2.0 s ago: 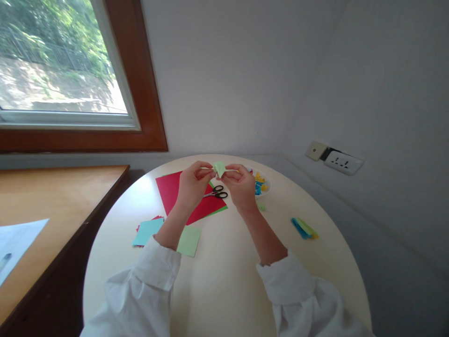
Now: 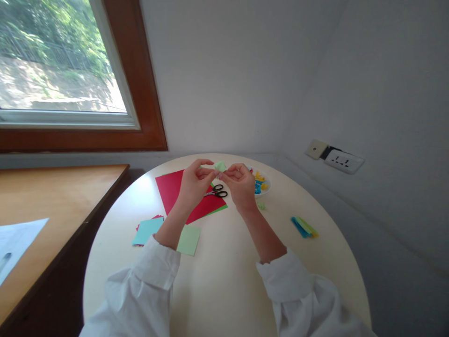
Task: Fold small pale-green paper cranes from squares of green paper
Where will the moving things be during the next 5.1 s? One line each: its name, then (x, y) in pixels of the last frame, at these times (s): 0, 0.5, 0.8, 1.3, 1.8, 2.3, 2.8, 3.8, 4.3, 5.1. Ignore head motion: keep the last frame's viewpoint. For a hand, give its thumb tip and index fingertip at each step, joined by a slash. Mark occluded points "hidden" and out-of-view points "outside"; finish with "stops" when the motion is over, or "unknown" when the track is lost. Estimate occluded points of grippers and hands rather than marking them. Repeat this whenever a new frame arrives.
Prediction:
partly folded pale-green paper crane: (220, 167) (217, 168) (217, 168) (218, 169) (218, 171) (217, 173) (217, 171) (214, 174) (217, 171) (207, 166)
left hand: (218, 172)/(214, 167) (217, 171)/(214, 172) (214, 169)/(215, 171) (216, 172)/(219, 173) (220, 172)/(218, 170) (215, 172)/(217, 169) (216, 171)/(219, 166) (217, 168)/(221, 168) (218, 171)/(224, 166) (206, 168)/(212, 159)
right hand: (217, 173)/(229, 171) (220, 170)/(220, 171) (220, 171)/(218, 173) (221, 171)/(218, 174) (219, 172)/(224, 171) (218, 174)/(220, 170) (217, 174)/(219, 166) (214, 182)/(218, 163) (214, 177)/(220, 166) (224, 173)/(227, 160)

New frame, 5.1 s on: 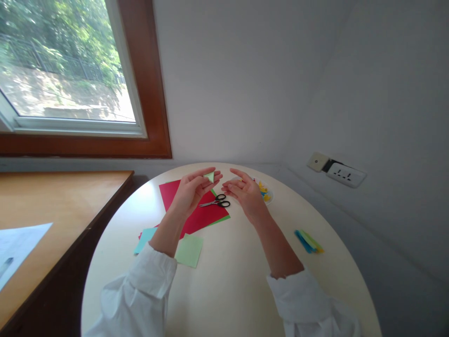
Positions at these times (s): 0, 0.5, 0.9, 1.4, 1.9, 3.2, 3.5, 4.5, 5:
partly folded pale-green paper crane: (210, 177) (212, 177) (212, 176) (214, 176) (216, 178) (219, 177) (223, 178) (226, 170) (223, 165)
left hand: (210, 179)/(215, 170) (211, 180)/(217, 171) (212, 175)/(216, 171) (216, 176)/(217, 172) (220, 177)/(220, 173) (224, 177)/(227, 177) (225, 178)/(222, 185) (225, 171)/(223, 174) (223, 163)/(221, 171)
right hand: (227, 184)/(229, 171) (227, 182)/(230, 170) (226, 180)/(229, 170) (224, 179)/(225, 181) (215, 186)/(219, 187) (222, 182)/(222, 184) (226, 178)/(227, 179) (228, 167)/(228, 173) (224, 169)/(226, 168)

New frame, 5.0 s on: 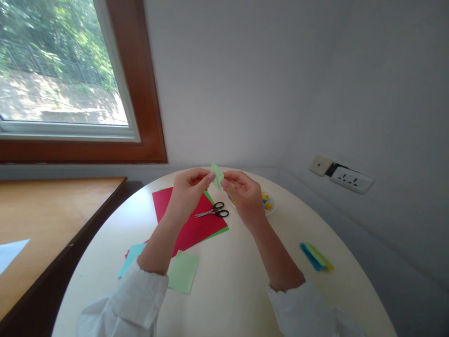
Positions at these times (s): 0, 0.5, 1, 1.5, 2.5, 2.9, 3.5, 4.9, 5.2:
partly folded pale-green paper crane: (218, 175) (221, 175) (217, 175) (219, 177) (221, 177) (220, 178) (216, 182) (219, 182) (223, 188)
left hand: (218, 173)/(217, 181) (223, 177)/(219, 180) (217, 174)/(208, 170) (217, 175)/(219, 172) (228, 177)/(225, 183) (221, 178)/(215, 175) (223, 178)/(225, 178) (230, 179)/(224, 189) (228, 179)/(217, 201)
right hand: (219, 180)/(221, 178) (227, 181)/(222, 183) (227, 181)/(222, 174) (224, 184)/(224, 171) (224, 179)/(223, 176) (223, 177)/(226, 176) (219, 180)/(225, 176) (223, 176)/(223, 192) (223, 179)/(226, 196)

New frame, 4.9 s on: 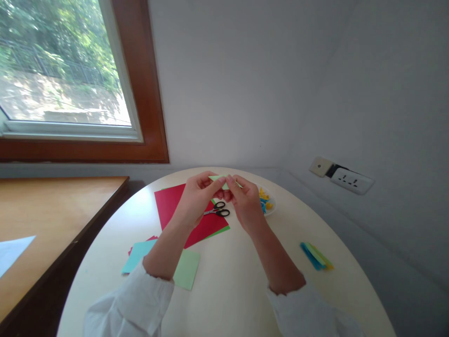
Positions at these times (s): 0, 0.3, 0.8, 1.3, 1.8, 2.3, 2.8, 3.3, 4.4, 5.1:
partly folded pale-green paper crane: (221, 182) (225, 187) (221, 186) (217, 188) (217, 190) (223, 196) (228, 240) (226, 253) (231, 253) (230, 253)
left hand: (232, 179)/(226, 188) (230, 178)/(219, 200) (235, 188)/(223, 202) (232, 197)/(226, 204) (230, 197)/(222, 201) (225, 199)/(218, 192) (228, 241)/(218, 236) (231, 258)/(231, 250) (231, 258)/(231, 259) (229, 257)/(228, 260)
right hand: (225, 176)/(225, 192) (225, 179)/(228, 195) (223, 179)/(230, 198) (220, 183)/(227, 199) (222, 184)/(225, 188) (228, 188)/(224, 188) (233, 248)/(230, 235) (232, 254)/(231, 251) (234, 256)/(234, 258) (232, 259)/(233, 260)

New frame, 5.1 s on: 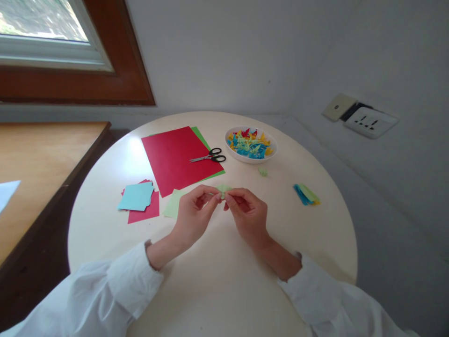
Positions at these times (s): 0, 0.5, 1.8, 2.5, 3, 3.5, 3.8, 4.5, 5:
partly folded pale-green paper crane: (223, 191) (224, 193) (223, 191) (221, 193) (222, 192) (222, 193) (223, 190) (221, 199) (224, 202)
left hand: (222, 194)/(220, 197) (222, 198)/(221, 199) (225, 195)/(214, 187) (223, 194)/(221, 203) (222, 192)/(216, 207) unknown
right hand: (225, 196)/(226, 197) (225, 199)/(226, 200) (226, 195)/(239, 194) (220, 197)/(223, 197) (222, 194)/(225, 206) (224, 193)/(227, 208) (227, 190)/(226, 203) (227, 192)/(227, 187) (227, 192)/(230, 192)

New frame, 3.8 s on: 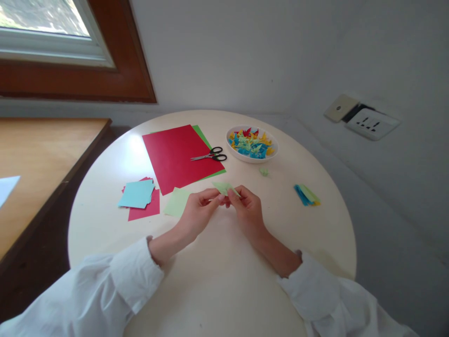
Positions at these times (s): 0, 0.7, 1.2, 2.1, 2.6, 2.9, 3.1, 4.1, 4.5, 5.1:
partly folded pale-green paper crane: (224, 189) (221, 197) (224, 200) (217, 196) (219, 196) (219, 194) stops
left hand: (227, 195)/(228, 204) (226, 194)/(224, 204) (232, 196)/(226, 203) (221, 191)/(219, 192) (220, 193)/(219, 194) (224, 198)/(224, 195) (224, 196)/(223, 197) (225, 196)/(219, 199) (227, 195)/(219, 198) (228, 195)/(209, 199)
right hand: (228, 189)/(227, 202) (228, 191)/(228, 186) (228, 191)/(231, 191) (223, 199)/(222, 199) (223, 197)/(223, 197) stops

